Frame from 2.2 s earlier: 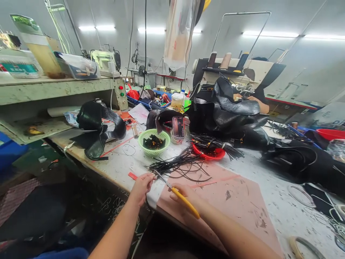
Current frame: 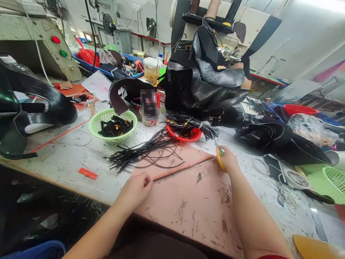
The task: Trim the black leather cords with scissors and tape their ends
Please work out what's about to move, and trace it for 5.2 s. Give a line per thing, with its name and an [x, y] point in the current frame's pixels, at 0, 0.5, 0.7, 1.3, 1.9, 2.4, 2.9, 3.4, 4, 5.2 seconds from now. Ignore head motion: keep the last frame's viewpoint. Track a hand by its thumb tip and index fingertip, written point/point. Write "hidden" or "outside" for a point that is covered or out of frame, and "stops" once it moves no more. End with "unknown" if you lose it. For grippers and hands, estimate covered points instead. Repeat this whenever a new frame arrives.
yellow and green handled scissors: [219, 155] [221, 155] [227, 163] [245, 193] stops
roll of beige tape: [255, 212] [255, 212] [255, 212] [251, 207] [216, 210] [219, 219] [228, 225] [228, 225] [232, 232] [240, 237]
long black leather cord: [182, 169] [183, 169] [179, 171] [211, 183] [205, 203] [206, 214] [211, 214] [213, 213] [215, 213] [226, 229]
left hand: [149, 182]/[150, 186] [150, 182]/[151, 186] [152, 184]/[151, 186] [205, 196]/[196, 192] [199, 213]/[195, 213] [207, 222]/[202, 223] [212, 223]/[206, 220] [213, 223]/[208, 219] [212, 226]/[214, 226] [230, 249]/[218, 244]
right hand: [217, 156]/[217, 148] [217, 155]/[216, 147] [222, 160]/[225, 154] [254, 198]/[261, 207] [213, 219]/[212, 220] [209, 218]/[206, 217] [216, 223]/[213, 220] [217, 224]/[214, 220] [216, 224]/[213, 222] [219, 232]/[219, 235]

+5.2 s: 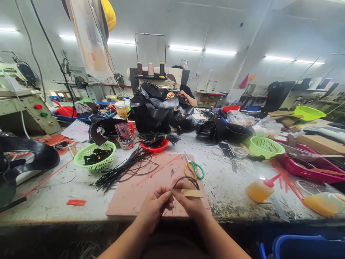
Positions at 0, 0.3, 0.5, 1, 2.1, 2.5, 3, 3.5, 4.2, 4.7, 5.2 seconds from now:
yellow and green handled scissors: [192, 168] [192, 168] [192, 168] [192, 168] [193, 168] [161, 197] [120, 201] [111, 204] [146, 192] [188, 154] [186, 154]
roll of beige tape: [191, 194] [190, 192] [190, 192] [192, 195] [226, 185] stops
long black leather cord: [174, 186] [175, 186] [176, 188] [178, 193] [158, 172] [125, 178] [98, 189] [84, 197] [135, 200] [155, 174] [157, 173]
left hand: [172, 192]/[171, 197] [174, 192]/[175, 194] [175, 194]/[174, 201] [177, 197]/[175, 203] [154, 183]/[153, 186] [121, 179]/[121, 182] [97, 188]/[96, 191] [86, 194]/[87, 197] [138, 202]/[138, 202] [132, 188]/[131, 192] [135, 186]/[135, 191]
right hand: [173, 191]/[174, 193] [173, 192]/[171, 196] [173, 193]/[172, 196] [175, 196]/[175, 199] [197, 173]/[199, 163] [155, 199]/[154, 190] [112, 208]/[115, 203] [102, 211]/[106, 211] [143, 197]/[138, 186] [185, 155]/[184, 148] [185, 155]/[184, 148]

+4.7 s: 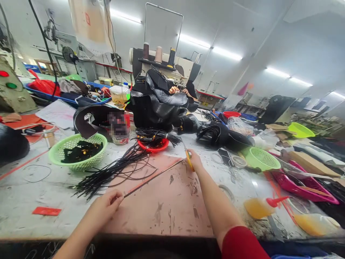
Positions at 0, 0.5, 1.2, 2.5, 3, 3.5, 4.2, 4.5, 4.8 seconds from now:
yellow and green handled scissors: [188, 158] [185, 157] [188, 159] [199, 178] stops
roll of beige tape: [226, 194] [226, 194] [226, 194] [212, 193] [186, 209] [208, 206] [203, 224] [205, 224] [206, 227]
long black leather cord: [152, 179] [154, 178] [158, 178] [175, 193] [176, 190] [175, 186] [177, 210] [179, 209] [180, 208]
left hand: [125, 198]/[122, 203] [128, 194]/[127, 200] [125, 200]/[127, 204] [172, 206]/[168, 204] unknown
right hand: [186, 159]/[185, 151] [185, 159]/[184, 151] [186, 161]/[185, 153] [209, 192]/[210, 191] [167, 214]/[171, 215] [187, 197]/[184, 196] [179, 217]/[182, 213] [178, 217]/[179, 212] [178, 218]/[179, 217]

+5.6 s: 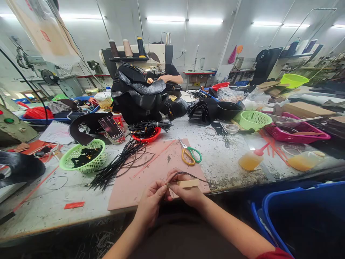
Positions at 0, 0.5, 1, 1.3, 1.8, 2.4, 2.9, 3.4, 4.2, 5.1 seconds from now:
yellow and green handled scissors: [189, 153] [189, 153] [189, 153] [189, 153] [191, 155] [184, 188] [157, 192] [118, 195] [126, 176] [168, 154]
roll of beige tape: [188, 184] [186, 184] [192, 184] [214, 153] [222, 157] stops
long black leather cord: [169, 182] [171, 183] [179, 185] [162, 167] [158, 167] [149, 168] [130, 175] [87, 196] [104, 197] [145, 174]
left hand: [168, 186]/[167, 190] [171, 189]/[171, 193] [175, 191]/[172, 198] [162, 176]/[160, 180] [157, 174]/[157, 179] [147, 174]/[148, 179] [129, 180]/[129, 183] [85, 193]/[86, 197] [105, 197]/[105, 196] [132, 194]/[133, 195]
right hand: [169, 184]/[168, 185] [168, 186]/[169, 187] [179, 187]/[175, 188] [205, 157]/[202, 157] [197, 153]/[199, 146] [181, 194]/[174, 181] [153, 201]/[149, 193] [109, 204]/[113, 205] [122, 180]/[113, 173] [165, 155]/[160, 147]

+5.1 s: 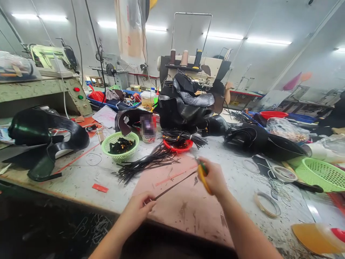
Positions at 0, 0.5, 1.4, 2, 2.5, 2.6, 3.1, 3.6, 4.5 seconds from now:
yellow and green handled scissors: [202, 173] [213, 159] [213, 160] [220, 166] [220, 171] stops
roll of beige tape: [267, 204] [267, 204] [267, 204] [267, 204] [265, 194] [262, 192] [208, 205] [204, 220] [214, 222]
long black leather cord: [174, 186] [177, 173] [182, 175] [175, 173] [174, 171] [177, 172] [196, 198] [195, 199] [192, 196]
left hand: [157, 202]/[157, 203] [152, 185]/[152, 188] [154, 188]/[156, 191] [156, 185]/[155, 187] [171, 183]/[170, 181] [174, 184]/[173, 182] [197, 207]/[193, 210] [194, 207]/[189, 209] [191, 205]/[187, 206]
right hand: [200, 173]/[196, 162] [212, 160]/[211, 151] [211, 161]/[210, 153] [217, 162]/[223, 160] [253, 186]/[251, 185] [254, 188]/[256, 188] [198, 206]/[200, 206] [190, 215]/[191, 218] [191, 210]/[194, 211]

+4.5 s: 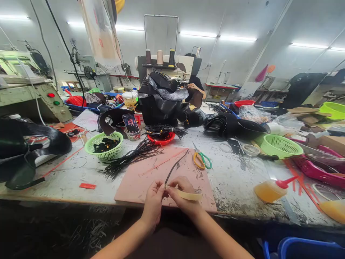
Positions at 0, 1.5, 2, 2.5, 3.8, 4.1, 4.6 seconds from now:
yellow and green handled scissors: [200, 158] [200, 158] [200, 158] [200, 158] [200, 158] [200, 158] [221, 156]
roll of beige tape: [189, 195] [189, 193] [188, 188] [189, 187] [231, 168] [237, 177] hidden
long black leather cord: [168, 177] [173, 178] [172, 181] [171, 183] [165, 172] [165, 175] [174, 152]
left hand: [167, 183]/[164, 186] [169, 184]/[168, 188] [168, 184]/[165, 188] [170, 186]/[170, 188] [161, 182]/[158, 187] [161, 181]/[159, 186] [172, 160]/[169, 162]
right hand: [169, 188]/[171, 189] [170, 184]/[172, 184] [169, 186]/[170, 185] [170, 186]/[169, 186] [219, 170]/[221, 174] [209, 159]/[211, 157] [217, 160]/[221, 151]

